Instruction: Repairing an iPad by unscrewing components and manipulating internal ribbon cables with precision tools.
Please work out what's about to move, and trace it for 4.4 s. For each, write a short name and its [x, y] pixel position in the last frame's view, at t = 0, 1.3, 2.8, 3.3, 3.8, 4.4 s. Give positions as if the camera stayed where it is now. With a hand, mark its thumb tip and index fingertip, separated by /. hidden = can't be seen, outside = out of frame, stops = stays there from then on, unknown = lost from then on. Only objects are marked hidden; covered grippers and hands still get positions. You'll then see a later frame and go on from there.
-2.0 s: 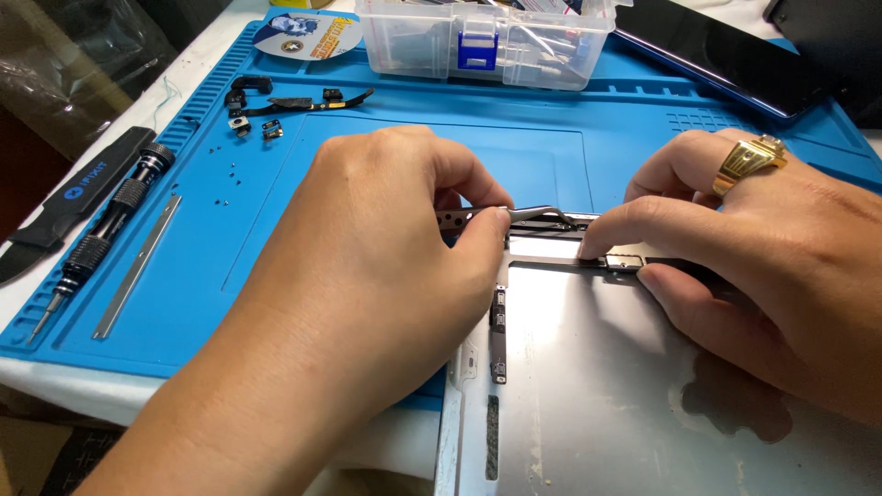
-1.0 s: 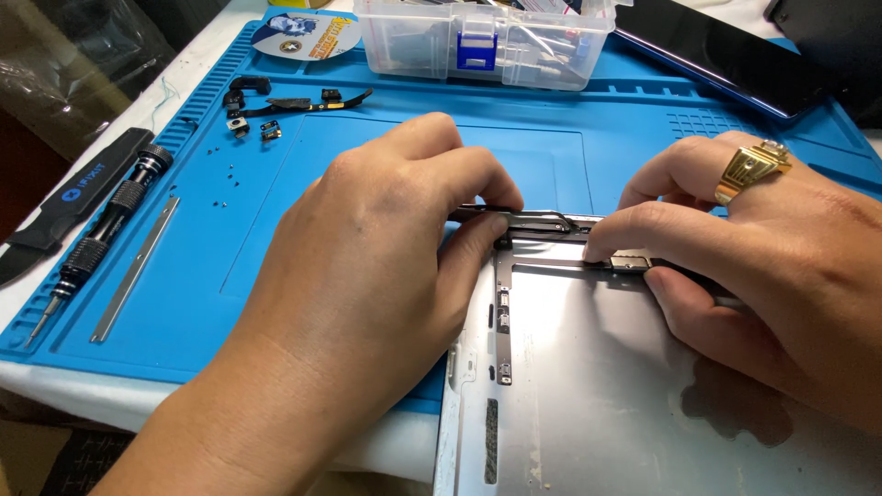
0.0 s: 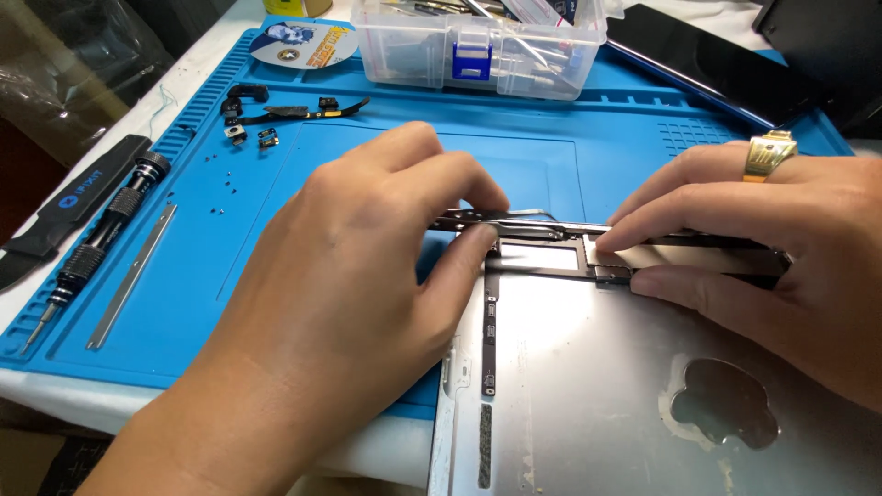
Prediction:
curved metal tweezers: [466, 220] [539, 249] [447, 170] [501, 361] [631, 293] [772, 261]
left hand: [467, 238]/[482, 227] [562, 285]/[563, 258] [503, 194]/[476, 220] outside/[509, 389] [592, 362]/[623, 292] [732, 291]/[743, 245]
right hand: [656, 278]/[618, 263] [649, 288]/[633, 275] [632, 290]/[616, 284] unknown

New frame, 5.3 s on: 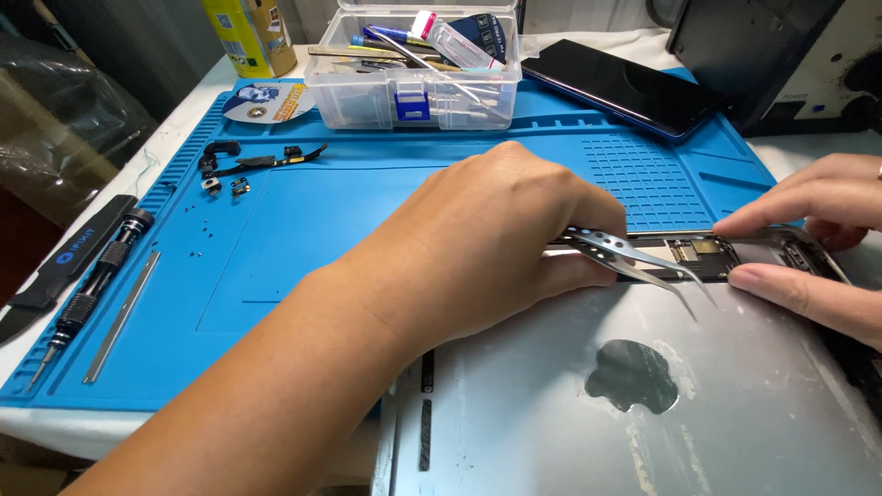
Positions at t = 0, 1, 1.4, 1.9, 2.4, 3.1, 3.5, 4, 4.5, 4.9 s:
curved metal tweezers: [601, 247] [514, 221] [555, 216] [565, 221] [570, 223] stops
opened silver iPad housing: [624, 376] [504, 358] stops
left hand: [596, 278]/[606, 259] [555, 206]/[526, 240] [555, 202]/[561, 218] [553, 199]/[553, 218] [555, 202]/[562, 215] [555, 206]/[557, 219] [559, 210]/[557, 219] stops
right hand: [749, 283]/[731, 237] [676, 271]/[641, 264] [675, 266]/[639, 263] [671, 274]/[638, 271] [674, 278]/[633, 266] stops

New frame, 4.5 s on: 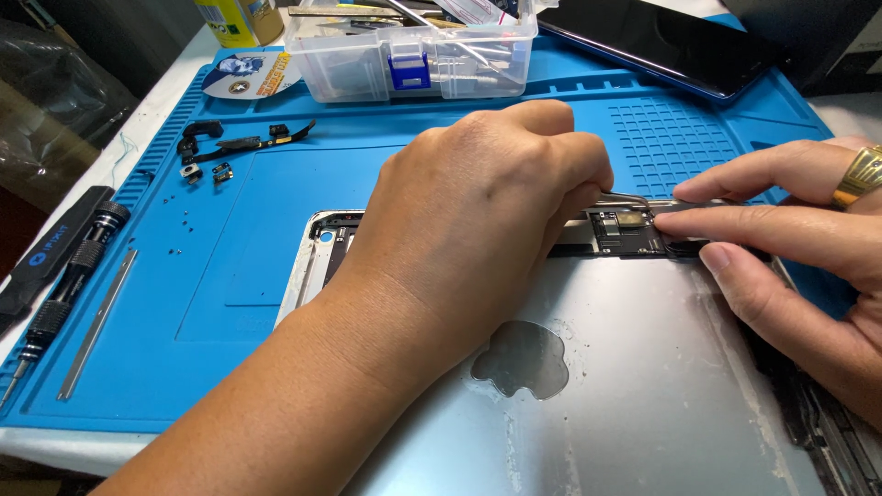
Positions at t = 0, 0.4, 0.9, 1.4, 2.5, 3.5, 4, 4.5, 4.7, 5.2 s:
curved metal tweezers: [601, 198] [602, 198] [601, 198] [601, 198] [599, 204] [599, 204] [602, 204] [600, 209] [607, 207] [348, 137]
left hand: [584, 187]/[585, 192] [590, 185]/[587, 191] [582, 186]/[583, 196] [577, 185]/[586, 206] [580, 179]/[586, 204] [580, 181]/[589, 199] [579, 176]/[584, 204] [577, 194]/[585, 218] [583, 187]/[589, 216] [369, 125]/[406, 124]
right hand: [722, 260]/[671, 242] [723, 259]/[674, 246] [721, 259]/[672, 246] [701, 256]/[673, 232] [724, 259]/[675, 249] [726, 260]/[670, 250] [721, 262]/[671, 250] [724, 265]/[673, 246] [715, 260]/[677, 240] [716, 263]/[681, 239]

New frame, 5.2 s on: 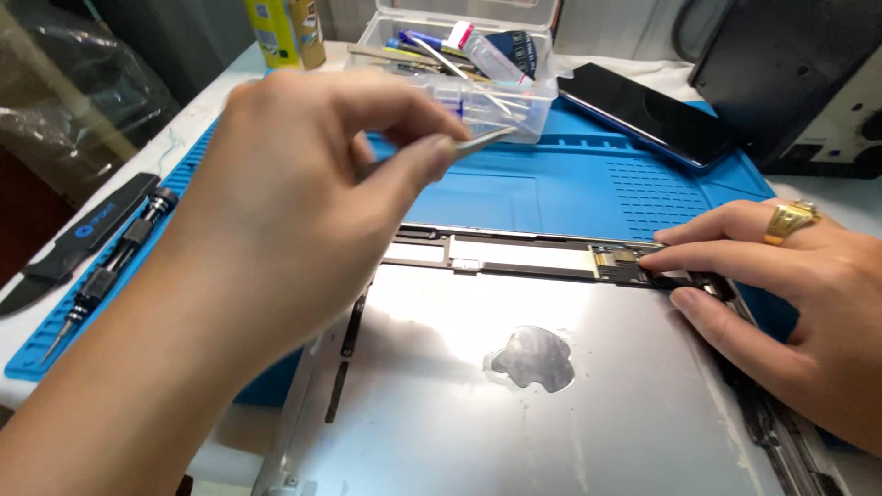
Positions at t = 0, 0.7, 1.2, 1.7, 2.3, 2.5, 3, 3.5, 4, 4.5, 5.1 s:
curved metal tweezers: [427, 157] [564, 214] [600, 240] [600, 240] [606, 243] [609, 239] [220, 309] [277, 327] [323, 290] [339, 278] [115, 78]
opened silver iPad housing: [532, 358] [532, 358] [532, 358] [532, 358] [532, 358] [532, 358] [532, 358] [532, 358] [532, 358] [546, 356] [602, 310]
left hand: [448, 150]/[472, 153] [571, 213]/[579, 216] [587, 222]/[596, 236] [593, 221]/[595, 236] [594, 230]/[589, 248] [596, 222]/[599, 237] [284, 312]/[264, 335] [315, 360]/[296, 402] [324, 340]/[323, 338] [345, 326]/[334, 319] [69, 104]/[83, 84]
right hand: [687, 297]/[660, 275] [677, 306]/[643, 277] [674, 304]/[638, 282] [678, 309]/[641, 283] [677, 308]/[645, 279] [664, 310]/[647, 281] [651, 305]/[664, 269] [569, 275]/[548, 209] [498, 236]/[487, 205] [499, 257]/[476, 213] [505, 217]/[441, 185]

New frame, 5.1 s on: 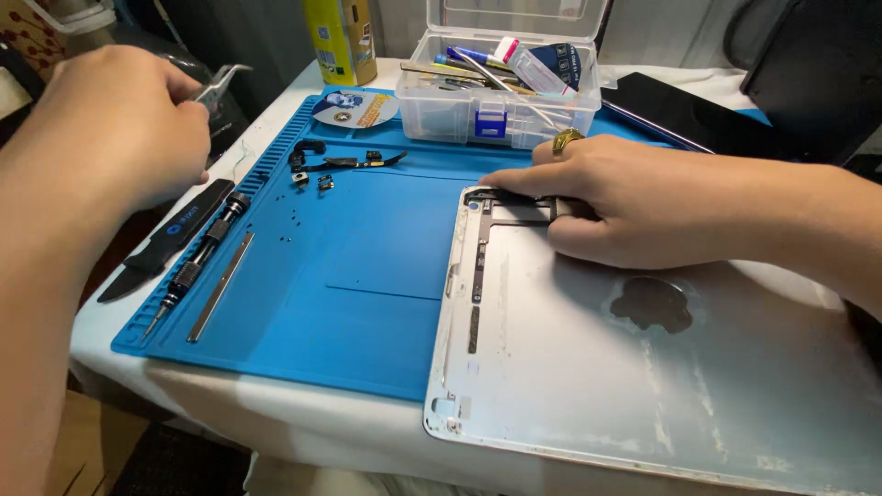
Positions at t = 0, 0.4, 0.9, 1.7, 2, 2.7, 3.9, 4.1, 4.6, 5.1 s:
curved metal tweezers: [204, 99] [243, 147] stops
opened silver iPad housing: [648, 306] [644, 330] stops
small camera module: [300, 179] [300, 179] [300, 179] [294, 183] [384, 146] [525, 170] [502, 205] [500, 204] [478, 229] [476, 230]
left hand: [170, 122]/[180, 105] [245, 129]/[220, 140] [249, 142]/[257, 140] [287, 187]/[275, 168] [387, 166]/[381, 139] [548, 198]/[527, 164] [523, 229]/[505, 206] [432, 195]/[431, 180] [411, 201]/[416, 198] [413, 203]/[422, 202]
right hand: [549, 219]/[486, 190] [553, 245]/[497, 215] [539, 249]/[504, 218] [533, 247]/[503, 221] [541, 236]/[509, 211] [550, 183]/[544, 199] [537, 222]/[533, 204] [530, 221]/[522, 207] [512, 231]/[503, 228] [508, 229]/[505, 227]

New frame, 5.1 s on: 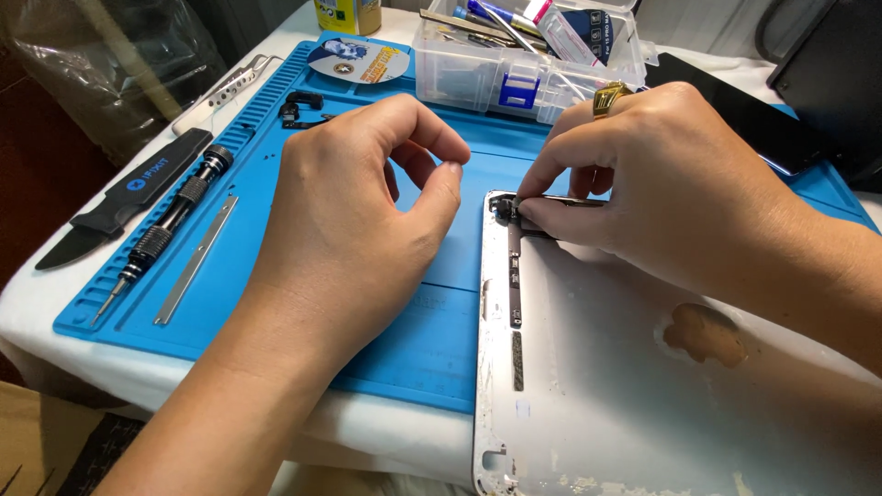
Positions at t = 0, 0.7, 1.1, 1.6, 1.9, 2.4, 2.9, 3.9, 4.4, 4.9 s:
left hand: [447, 170]/[458, 170] [449, 170]/[460, 170] [447, 167]/[458, 167] [443, 171]/[459, 168] [443, 174]/[458, 168] [467, 199]/[492, 205] [470, 203]/[486, 215] [466, 227]/[503, 226] [457, 224]/[495, 227] [438, 226]/[485, 231]
right hand: [543, 210]/[540, 208] [538, 213]/[533, 211] [531, 224]/[526, 204] [526, 220]/[518, 216] [514, 218]/[511, 220] [563, 219]/[533, 215] [576, 203]/[525, 212] [612, 225]/[571, 233] stops

